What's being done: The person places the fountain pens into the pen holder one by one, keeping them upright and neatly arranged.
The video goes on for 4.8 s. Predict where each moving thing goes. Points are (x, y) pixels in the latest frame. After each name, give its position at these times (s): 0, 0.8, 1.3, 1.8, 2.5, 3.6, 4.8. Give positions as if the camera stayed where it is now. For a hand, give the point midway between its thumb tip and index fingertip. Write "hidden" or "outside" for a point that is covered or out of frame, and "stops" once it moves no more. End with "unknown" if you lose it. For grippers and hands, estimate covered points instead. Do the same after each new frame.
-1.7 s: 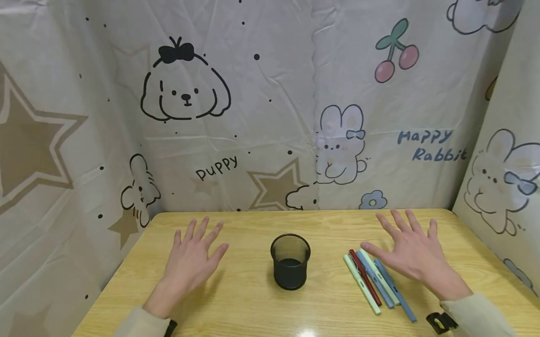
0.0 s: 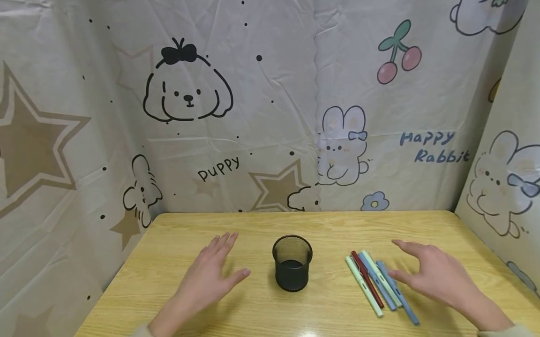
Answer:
blue fountain pen: (398, 293) (398, 293) (398, 293) (400, 292) (404, 290) (408, 290) (410, 289)
left hand: (244, 249) (278, 254) (285, 253) (287, 254) stops
right hand: (385, 253) (392, 282) (392, 284) (393, 285) (396, 284) (401, 285) (401, 286)

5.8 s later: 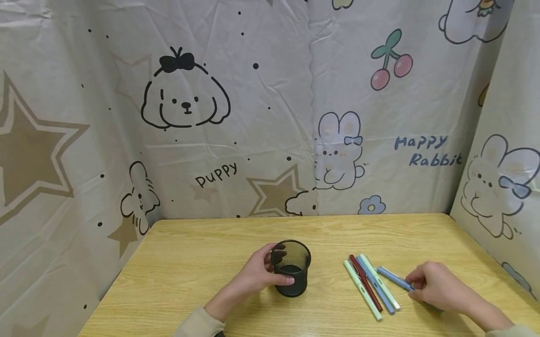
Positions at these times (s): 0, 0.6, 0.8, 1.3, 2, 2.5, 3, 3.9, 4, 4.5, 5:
blue fountain pen: (410, 288) (411, 286) (407, 283) (398, 276) (380, 268) (364, 259) (355, 253) (333, 240) (329, 238) (313, 234) (301, 237)
right hand: (402, 284) (401, 282) (398, 279) (390, 272) (372, 265) (359, 256) (349, 251) (327, 241) (324, 240) (308, 236) (296, 238)

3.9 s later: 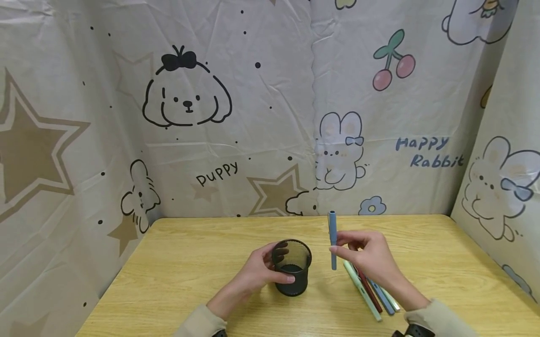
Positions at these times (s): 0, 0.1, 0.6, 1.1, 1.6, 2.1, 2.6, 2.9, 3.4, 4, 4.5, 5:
blue fountain pen: (333, 241) (330, 239) (314, 234) (302, 237) (294, 242) (289, 245) (288, 248) (287, 249) (286, 255) (287, 259) stops
right hand: (328, 242) (325, 240) (309, 236) (297, 238) (290, 241) (286, 245) (283, 248) (283, 247) (285, 247) (328, 240) (356, 249) (368, 263)

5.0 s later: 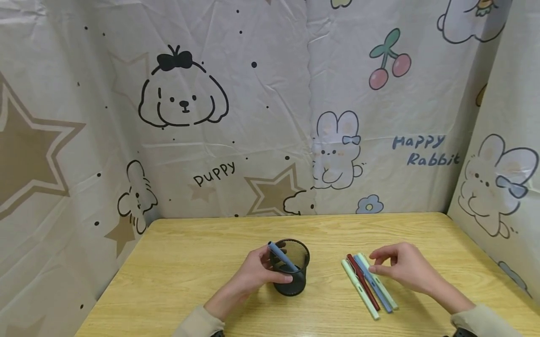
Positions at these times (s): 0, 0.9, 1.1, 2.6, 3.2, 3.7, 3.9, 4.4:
pale green fountain pen: (378, 281) (378, 281) (378, 280) (388, 278) stops
right hand: (365, 262) (375, 276) (374, 278) (380, 274) stops

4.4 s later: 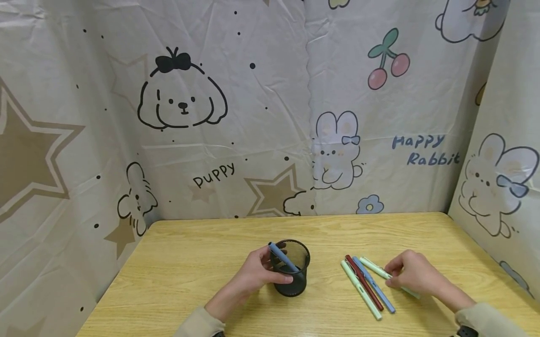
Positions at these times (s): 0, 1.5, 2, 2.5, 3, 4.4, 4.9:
pale green fountain pen: (390, 278) (388, 272) (384, 268) (378, 264) (372, 261) (332, 241) (323, 235)
right hand: (381, 274) (380, 268) (377, 264) (370, 260) (364, 258) (326, 239) (317, 236)

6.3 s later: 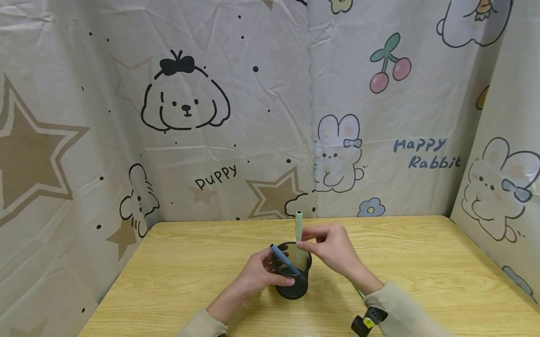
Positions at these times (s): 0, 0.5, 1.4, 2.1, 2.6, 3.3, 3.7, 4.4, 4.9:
pale green fountain pen: (299, 240) (297, 245) (286, 261) stops
right hand: (296, 239) (293, 243) (295, 242) (340, 244) (359, 259) (367, 276) (368, 280) stops

